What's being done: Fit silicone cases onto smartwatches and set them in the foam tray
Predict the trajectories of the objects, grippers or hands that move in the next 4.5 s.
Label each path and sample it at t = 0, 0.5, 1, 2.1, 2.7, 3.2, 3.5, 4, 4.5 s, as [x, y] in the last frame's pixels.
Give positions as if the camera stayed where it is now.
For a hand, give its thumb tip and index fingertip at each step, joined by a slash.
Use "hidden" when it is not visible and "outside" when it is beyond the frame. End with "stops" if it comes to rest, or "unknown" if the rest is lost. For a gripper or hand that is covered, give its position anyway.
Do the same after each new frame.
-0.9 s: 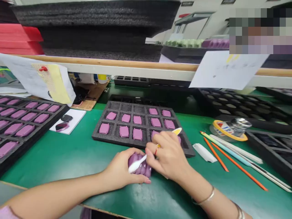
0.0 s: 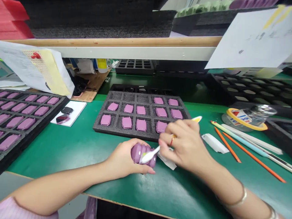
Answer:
white and yellow toothbrush: [168, 142] [167, 148] [182, 143] hidden [232, 144] stops
folded white wipe: [215, 144] [215, 144] [215, 144] [215, 144] [198, 139] [153, 168] [154, 168] [156, 167] [162, 152]
left hand: [156, 177]/[147, 150] [155, 177]/[146, 150] [156, 173]/[147, 147] [157, 178]/[147, 149] [157, 179]/[148, 152] [153, 171]/[148, 151] [154, 172]/[148, 153] [154, 173]/[147, 152] [159, 176]/[145, 153]
right hand: [161, 136]/[166, 145] [164, 135]/[169, 144] [180, 132]/[178, 142] unknown

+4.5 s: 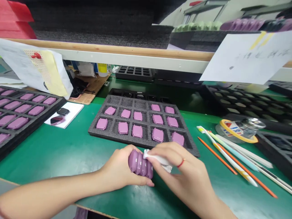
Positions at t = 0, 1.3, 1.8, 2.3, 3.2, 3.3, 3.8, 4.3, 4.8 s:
stack of purple smartwatches: [141, 165] [138, 167] [137, 165] [135, 161] [141, 168] [141, 168] [140, 170] [137, 165] [142, 168]
folded white wipe: [158, 160] [134, 163] [133, 166] [132, 168] [223, 161] stops
crumpled white cloth: [164, 165] [164, 165] [164, 165] [164, 165] [164, 165] [160, 164] [139, 159] [143, 165] [158, 152]
left hand: [154, 185]/[141, 160] [151, 187]/[140, 164] [151, 188]/[139, 164] [149, 188]/[140, 163] [153, 195]/[143, 161] [153, 196]/[143, 162] [152, 192]/[141, 166] [154, 191]/[140, 163] [156, 193]/[143, 160]
right hand: [153, 156]/[149, 157] [138, 161]/[136, 165] [138, 163]/[134, 168] [139, 165]/[135, 170] [176, 158]/[172, 152] [163, 161]/[158, 161] [135, 163]/[133, 166] [143, 166]/[142, 170] [154, 148]/[150, 152]

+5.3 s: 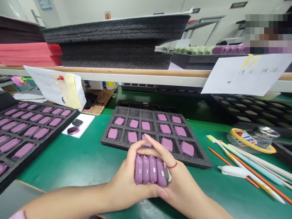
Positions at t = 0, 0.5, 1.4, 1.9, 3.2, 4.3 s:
stack of purple smartwatches: [150, 170] [161, 181] [161, 182] [161, 183] [152, 186] [154, 180]
left hand: [171, 198]/[148, 144] [171, 202]/[157, 147] [173, 217]/[164, 158] [164, 189]/[165, 160] [171, 210]/[161, 161] [169, 201]/[167, 165]
right hand: [145, 178]/[147, 136] [147, 188]/[155, 147] [147, 188]/[154, 153] [148, 189]/[158, 151] [173, 206]/[169, 145] [148, 194]/[146, 147]

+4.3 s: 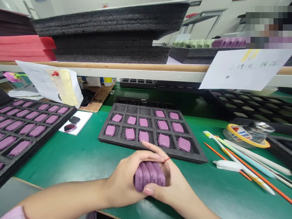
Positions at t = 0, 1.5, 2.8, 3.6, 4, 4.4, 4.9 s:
stack of purple smartwatches: [150, 175] [145, 172] [139, 165] [146, 170] [145, 170] [143, 168] [137, 166]
folded white wipe: [228, 165] [228, 165] [228, 165] [165, 176] [163, 174] [198, 155] [222, 152]
crumpled white cloth: [167, 164] [167, 164] [167, 164] [167, 164] [167, 164] [167, 164] [161, 161]
left hand: [163, 195]/[163, 160] [159, 187]/[159, 151] [155, 181]/[149, 157] [158, 187]/[155, 167] [157, 187]/[153, 167] [158, 185]/[151, 164] [154, 183]/[148, 160]
right hand: [143, 189]/[143, 143] [153, 179]/[155, 162] [184, 171]/[179, 155] [164, 174]/[159, 176] [162, 173]/[156, 175] [191, 151]/[194, 148] [168, 166]/[162, 170]

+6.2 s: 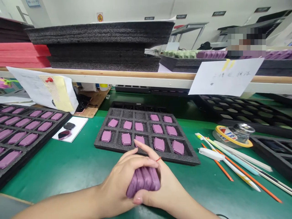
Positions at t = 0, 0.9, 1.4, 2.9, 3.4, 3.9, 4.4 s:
stack of purple smartwatches: [143, 181] [145, 178] [140, 178] [135, 173] [129, 169] [134, 177] [130, 173]
purple smartwatch: hidden hidden hidden [147, 171] [145, 171] [153, 145] [153, 147]
left hand: [155, 202]/[156, 165] [162, 206]/[159, 175] [159, 199]/[153, 168] [138, 161]/[150, 162] [138, 158]/[142, 158] [146, 167]/[149, 171] [134, 149]/[144, 167]
right hand: [130, 199]/[136, 142] [135, 187]/[144, 143] [173, 163]/[165, 154] unknown

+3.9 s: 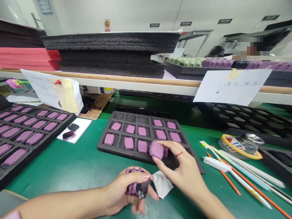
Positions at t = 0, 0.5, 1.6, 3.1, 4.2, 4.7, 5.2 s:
stack of purple smartwatches: [136, 182] [132, 178] [137, 181] [134, 179] [135, 181] [134, 181] [131, 181]
purple smartwatch: hidden [140, 177] [145, 181] [159, 150] stops
purple smartwatch: hidden hidden hidden [136, 178] [144, 180] stops
left hand: [149, 173]/[152, 177] [138, 154]/[147, 173] [142, 157]/[152, 173] [143, 158]/[146, 175] [141, 154]/[152, 175] [142, 154]/[151, 174] [140, 154]/[147, 176]
right hand: [158, 154]/[158, 143] [145, 186]/[147, 169] [173, 194]/[158, 187] [157, 153]/[161, 142] [180, 155]/[184, 150] [160, 202]/[144, 193] [142, 190]/[146, 166]

